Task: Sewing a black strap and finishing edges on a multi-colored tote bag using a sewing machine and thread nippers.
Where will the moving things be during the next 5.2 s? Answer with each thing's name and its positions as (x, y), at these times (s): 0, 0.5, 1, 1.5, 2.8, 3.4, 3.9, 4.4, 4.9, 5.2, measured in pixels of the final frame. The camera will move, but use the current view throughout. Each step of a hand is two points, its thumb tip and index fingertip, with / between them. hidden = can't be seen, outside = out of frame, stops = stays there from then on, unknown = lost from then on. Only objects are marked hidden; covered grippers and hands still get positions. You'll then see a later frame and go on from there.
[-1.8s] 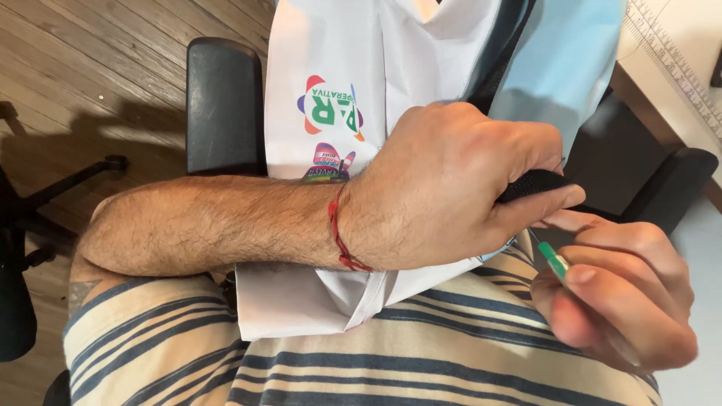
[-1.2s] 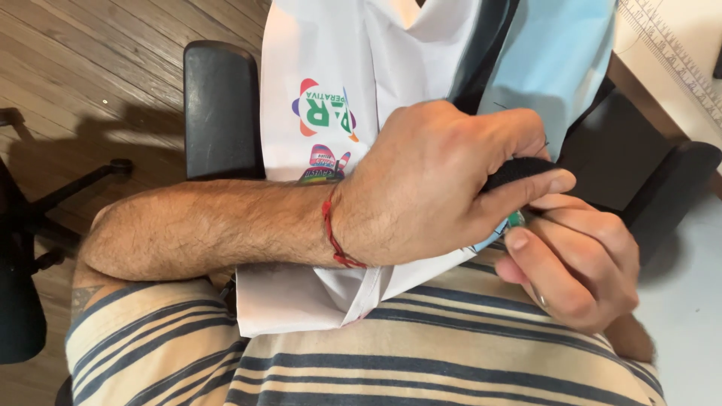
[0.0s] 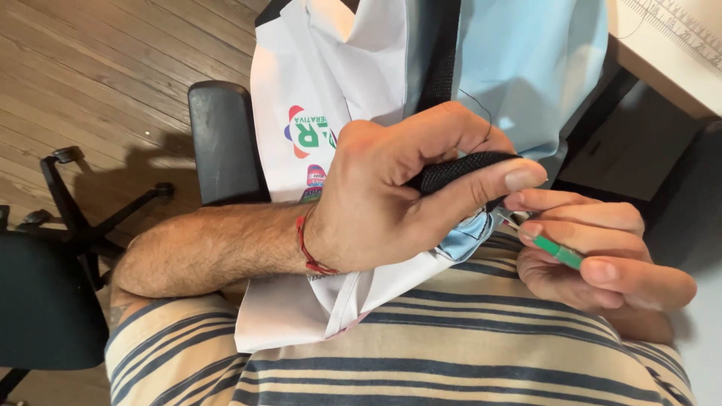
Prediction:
multi-colored tote bag with black straps: (417, 96) (430, 98) (433, 100) (468, 119) (466, 157) (540, 134) (612, 15) outside outside outside
green seam ripper: (553, 248) (547, 258) (528, 253) hidden hidden hidden hidden outside outside hidden
left hand: (517, 177)/(493, 161) (521, 195)/(507, 176) (528, 203)/(514, 175) (533, 172)/(521, 175) (494, 112)/(508, 87) outside outside unknown
right hand: (593, 292)/(597, 246) (559, 277)/(591, 256) (538, 280)/(563, 256) (614, 241)/(688, 212) outside unknown

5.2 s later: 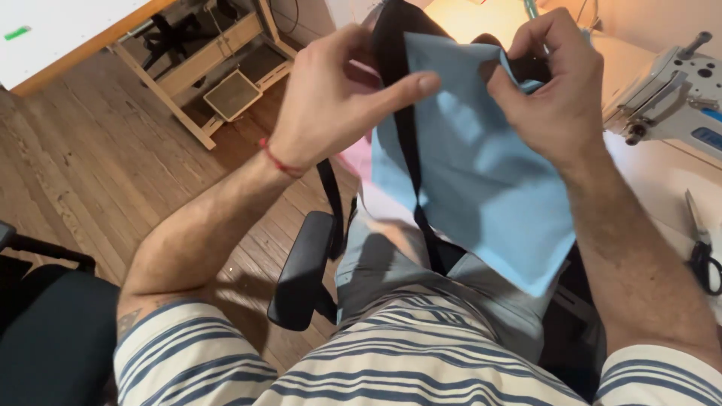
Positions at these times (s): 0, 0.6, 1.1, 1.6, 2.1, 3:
multi-colored tote bag with black straps: (474, 158) (426, 162) (409, 160) (421, 169) (421, 171) (425, 183)
green seam ripper: (531, 11) hidden hidden (532, 208) hidden hidden
left hand: (423, 83)/(388, 55) (346, 8)/(347, 44) (337, 45)/(325, 42) (362, 18)/(356, 21) (373, 9)/(375, 25) (400, 54)/(397, 50)
right hand: (481, 68)/(512, 65) (510, 161)/(529, 147) (504, 184)/(526, 190) (513, 219)/(533, 224) (508, 250)/(526, 256) (448, 98)/(459, 48)

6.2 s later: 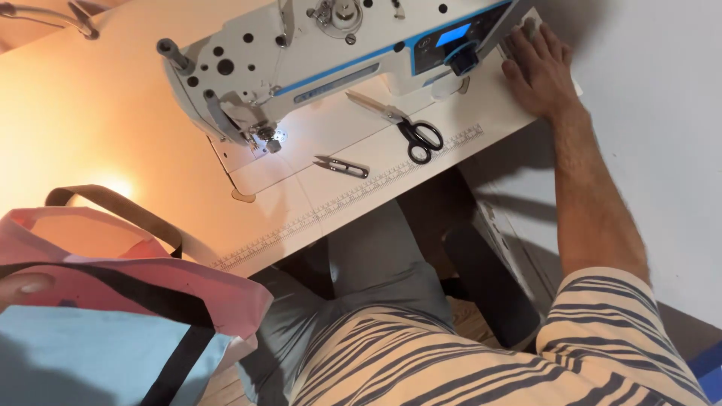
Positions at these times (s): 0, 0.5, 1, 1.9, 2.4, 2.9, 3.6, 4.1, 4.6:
multi-colored tote bag with black straps: hidden hidden outside (104, 352) (148, 317) (133, 363) outside (100, 350) (141, 350)
right hand: (507, 62)/(517, 28) (516, 37)/(527, 7) (290, 313)/(252, 275) (199, 308)/(174, 318) (226, 303)/(205, 312) (210, 311)/(191, 317) (206, 304)/(194, 305) (209, 287)/(208, 289) (212, 280)/(199, 284)

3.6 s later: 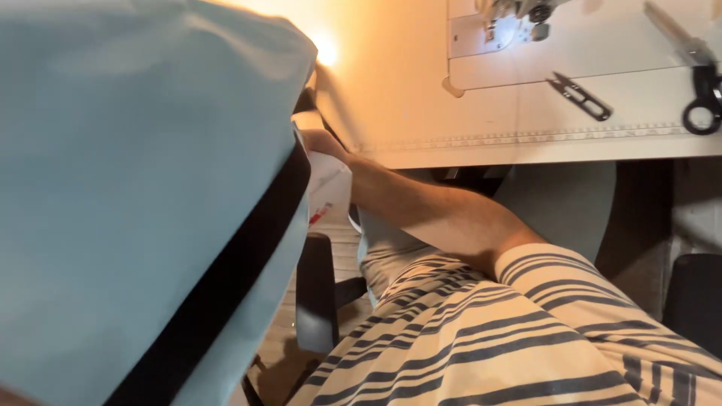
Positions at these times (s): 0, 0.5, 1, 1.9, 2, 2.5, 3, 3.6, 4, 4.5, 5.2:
multi-colored tote bag with black straps: (158, 192) (274, 114) (326, 132) (275, 113) (276, 113) (263, 112) (269, 120) (268, 114) (273, 114) (272, 119) (274, 111)
left hand: (87, 71)/(62, 11) (130, 29)/(108, 57) (349, 47)/(342, 38) (362, 112)/(362, 36) (368, 115)/(370, 41) (341, 140)/(359, 118) (367, 152)/(376, 130) (397, 118)/(395, 69) (399, 109)/(401, 57) (398, 91)/(387, 37) (399, 160)/(399, 107)
right hand: (375, 139)/(362, 133) (374, 128)/(370, 130) (390, 123)/(375, 118) (387, 142)/(406, 77) (399, 145)/(421, 78) (460, 121)/(454, 60) (344, 114)/(369, 104) (303, 238)/(312, 210) (450, 127)/(451, 131) (414, 152)/(418, 178) (419, 166)/(419, 193)

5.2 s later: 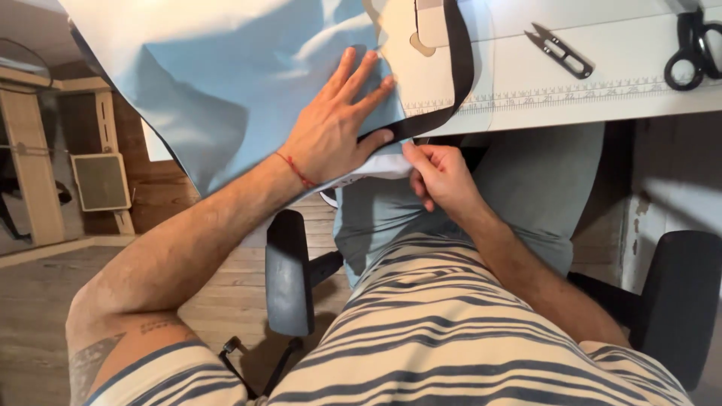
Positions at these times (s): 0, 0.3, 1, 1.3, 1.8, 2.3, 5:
multi-colored tote bag with black straps: (254, 90) (234, 85) (224, 84) (224, 84) (219, 82) (229, 98) (317, 106)
left hand: (388, 140)/(386, 83) (373, 140)/(378, 78) (375, 144)/(372, 77) (376, 142)/(373, 73) (376, 144)/(371, 75) (379, 127)/(374, 57) unknown
right hand: (409, 146)/(410, 175) (433, 107)/(443, 89) (428, 86)/(426, 31) (434, 86)/(427, 37) (459, 65)/(468, 9) unknown

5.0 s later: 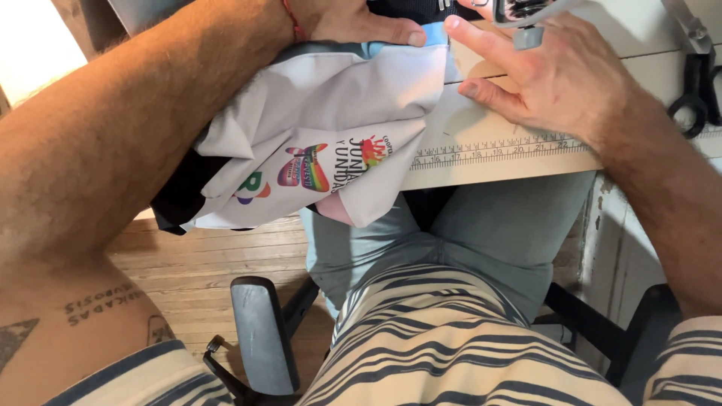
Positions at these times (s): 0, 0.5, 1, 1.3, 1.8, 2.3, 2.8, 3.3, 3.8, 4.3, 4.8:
multi-colored tote bag with black straps: (316, 107) (313, 109) (317, 106) (289, 77) (300, 51) (305, 47) (303, 56) (303, 60) (304, 51) stops
right hand: (466, 91)/(458, 27) (469, 82)/(459, 20) (475, 84)/(459, 22) (462, 76)/(454, 21) (534, 89)/(550, 33) (697, 118)/outside (689, 128)/outside (692, 130)/outside (703, 127)/outside (712, 121)/outside (715, 127)/outside

